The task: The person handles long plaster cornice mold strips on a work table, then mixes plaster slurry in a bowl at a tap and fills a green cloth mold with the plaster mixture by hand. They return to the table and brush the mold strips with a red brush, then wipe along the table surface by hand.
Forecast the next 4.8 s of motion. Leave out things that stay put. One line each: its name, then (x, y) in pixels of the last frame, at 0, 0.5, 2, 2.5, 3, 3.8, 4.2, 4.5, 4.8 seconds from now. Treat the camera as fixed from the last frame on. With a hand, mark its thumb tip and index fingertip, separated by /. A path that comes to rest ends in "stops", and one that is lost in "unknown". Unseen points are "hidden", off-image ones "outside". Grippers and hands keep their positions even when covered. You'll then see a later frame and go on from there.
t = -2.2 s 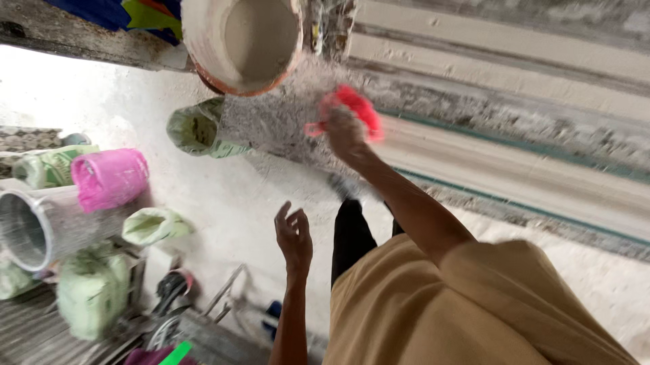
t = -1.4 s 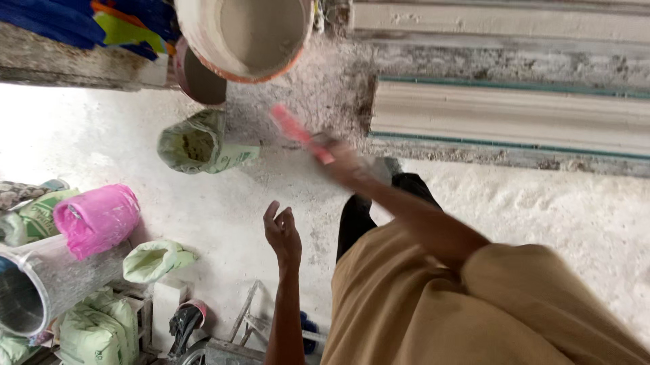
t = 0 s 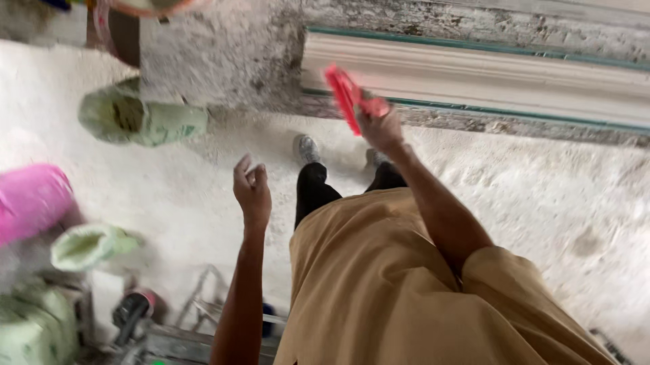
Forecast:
red hand brush: (348, 98) (558, 102) (629, 111) outside outside outside outside outside outside
left hand: (261, 169)/(249, 159) (346, 210)/(332, 202) (465, 277)/(448, 271) (581, 239)/(561, 229) (585, 252)/(563, 241) (603, 279)/(587, 271) outside/(639, 282) outside outside
right hand: (363, 106)/(362, 107) (565, 107)/(566, 93) (641, 102)/(639, 95) outside outside outside outside outside outside

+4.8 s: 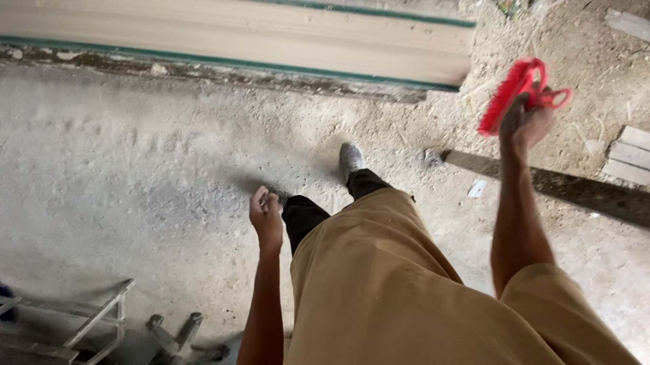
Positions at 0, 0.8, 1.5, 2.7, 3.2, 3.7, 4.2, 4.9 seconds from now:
red hand brush: (518, 93) (468, 59) outside (387, 0) (419, 48) outside outside (495, 39)
left hand: (270, 195)/(264, 188) (253, 197)/(241, 191) (261, 200)/(252, 196) (227, 151)/(219, 143) (244, 162)/(238, 155) (245, 152)/(238, 145) (228, 165)/(227, 165) (237, 165)/(233, 159)
right hand: (528, 91)/(525, 92) (477, 51)/(449, 28) outside outside (450, 40)/(447, 31) outside outside (515, 18)/(508, 24)

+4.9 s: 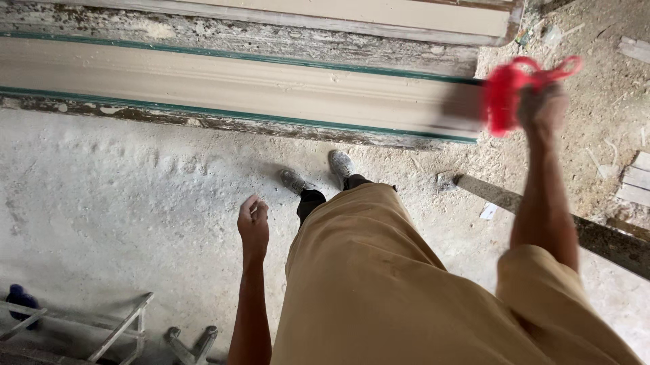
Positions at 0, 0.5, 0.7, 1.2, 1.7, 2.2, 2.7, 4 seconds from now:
red hand brush: (511, 91) (374, 62) (541, 78) (343, 31) (239, 42) (242, 31) (525, 93) (410, 53)
left hand: (262, 204)/(258, 197) (275, 170)/(269, 162) (268, 193)/(263, 186) (244, 184)/(237, 177) (188, 181)/(186, 174) (176, 174)/(174, 167) (205, 188)/(204, 180) (224, 156)/(219, 148)
right hand: (530, 75)/(523, 78) (388, 52)/(391, 60) (543, 55)/(542, 60) (344, 30)/(343, 27) (234, 23)/(237, 16) (242, 20)/(243, 11) (551, 80)/(539, 85) (405, 48)/(421, 67)

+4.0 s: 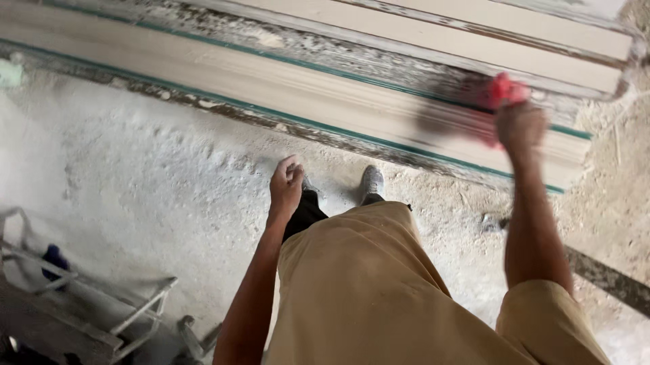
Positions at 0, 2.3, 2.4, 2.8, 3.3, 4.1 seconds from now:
red hand brush: (505, 97) (134, 30) (181, 28) (198, 17) (162, 6) (101, 27)
left hand: (301, 166)/(295, 157) (158, 229)/(162, 225) (161, 234)/(165, 230) (139, 192)/(145, 189) (98, 186)/(104, 183) (115, 197)/(122, 195)
right hand: (501, 92)/(512, 112) (124, 18)/(138, 27) (166, 14)/(180, 25) outside outside (87, 19)/(118, 23)

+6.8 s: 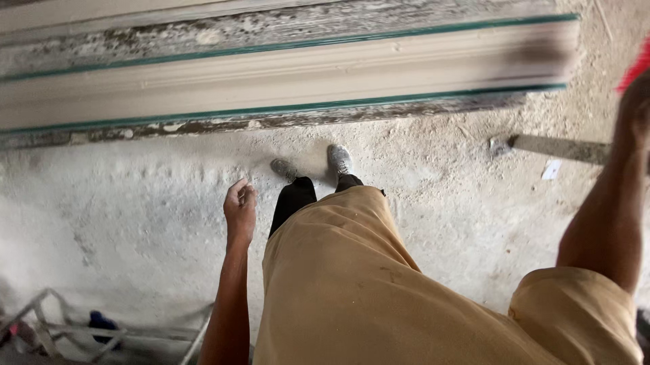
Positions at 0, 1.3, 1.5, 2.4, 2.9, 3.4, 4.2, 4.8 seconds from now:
red hand brush: (638, 65) (76, 95) (120, 29) (182, 49) (3, 94) (113, 93) outside outside
left hand: (251, 188)/(246, 180) (119, 256)/(123, 252) (126, 256)/(134, 251) outside outside outside outside outside
right hand: (614, 56)/(622, 53) (68, 90)/(85, 71) (97, 28)/(110, 2) (169, 35)/(175, 19) outside (103, 78)/(114, 67) outside outside

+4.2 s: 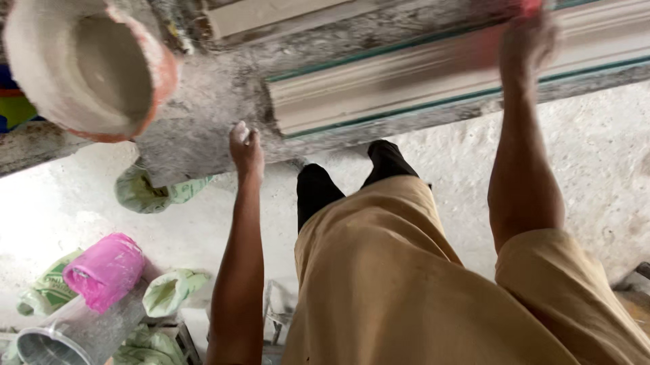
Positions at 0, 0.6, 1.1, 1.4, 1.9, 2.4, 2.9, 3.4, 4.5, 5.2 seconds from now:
red hand brush: (522, 15) (455, 78) (264, 147) (326, 55) (225, 103) (256, 110) (169, 134) (215, 150) (378, 137) outside
left hand: (254, 120)/(242, 112) (240, 138)/(238, 127) (234, 137)/(232, 128) (231, 145)/(228, 137) (198, 166)/(193, 161) (164, 154)/(162, 153) (148, 164)/(167, 164) (166, 181)/(172, 178) (351, 138)/(345, 120) (472, 118)/(481, 67)
right hand: (510, 5)/outside (448, 93)/(460, 83) (271, 165)/(275, 159) (317, 68)/(326, 52) (218, 126)/(203, 96) (244, 130)/(245, 122) (168, 155)/(175, 143) (210, 171)/(210, 165) (396, 139)/(383, 140) outside

